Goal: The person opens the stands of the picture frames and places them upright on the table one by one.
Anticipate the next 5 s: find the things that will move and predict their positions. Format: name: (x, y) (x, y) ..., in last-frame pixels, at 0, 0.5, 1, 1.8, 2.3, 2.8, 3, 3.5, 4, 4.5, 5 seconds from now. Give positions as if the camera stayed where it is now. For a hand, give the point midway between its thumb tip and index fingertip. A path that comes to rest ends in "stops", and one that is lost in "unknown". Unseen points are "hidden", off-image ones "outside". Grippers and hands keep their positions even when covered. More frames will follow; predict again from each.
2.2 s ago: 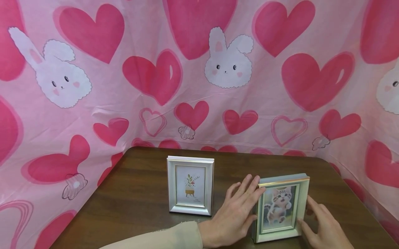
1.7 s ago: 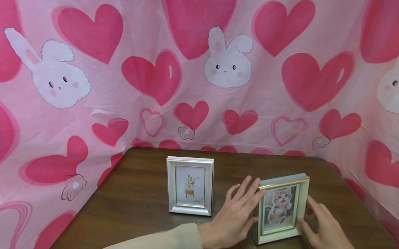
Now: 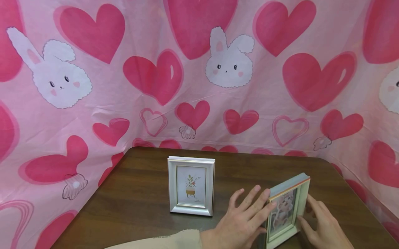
left hand: (273, 221) (275, 224) (277, 227) (287, 245) (275, 205) (285, 217) (284, 220) (283, 227) (281, 226) stops

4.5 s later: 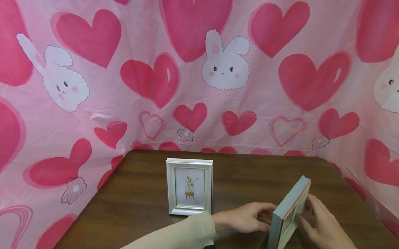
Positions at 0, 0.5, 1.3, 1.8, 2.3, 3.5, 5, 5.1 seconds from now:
left hand: (279, 224) (278, 223) (274, 214) (274, 215) (273, 214) (270, 213) (277, 215) (277, 215)

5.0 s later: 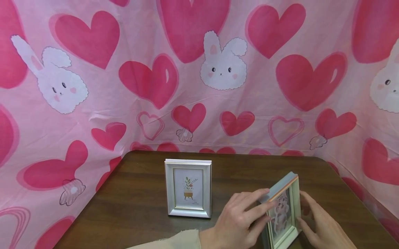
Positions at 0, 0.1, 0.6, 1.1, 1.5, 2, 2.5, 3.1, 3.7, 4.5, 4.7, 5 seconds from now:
pale green picture frame with kitten photo: (281, 212) (281, 213) (281, 212) (281, 212) (281, 212) (281, 212) (282, 213) (282, 213) (282, 212) (281, 210) (280, 209) (279, 205)
left hand: (276, 215) (275, 214) (275, 214) (274, 214) (274, 215) (274, 214) (273, 218) (274, 219) (273, 216) (270, 209) (269, 204) (268, 199)

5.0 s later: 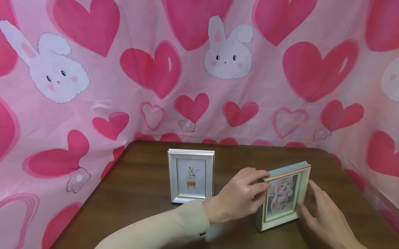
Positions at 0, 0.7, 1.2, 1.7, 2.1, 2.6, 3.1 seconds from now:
pale green picture frame with kitten photo: (282, 196) (280, 189) (280, 188) (279, 186) (278, 185) stops
left hand: (271, 190) (270, 184) (269, 179) (267, 174) (265, 171) stops

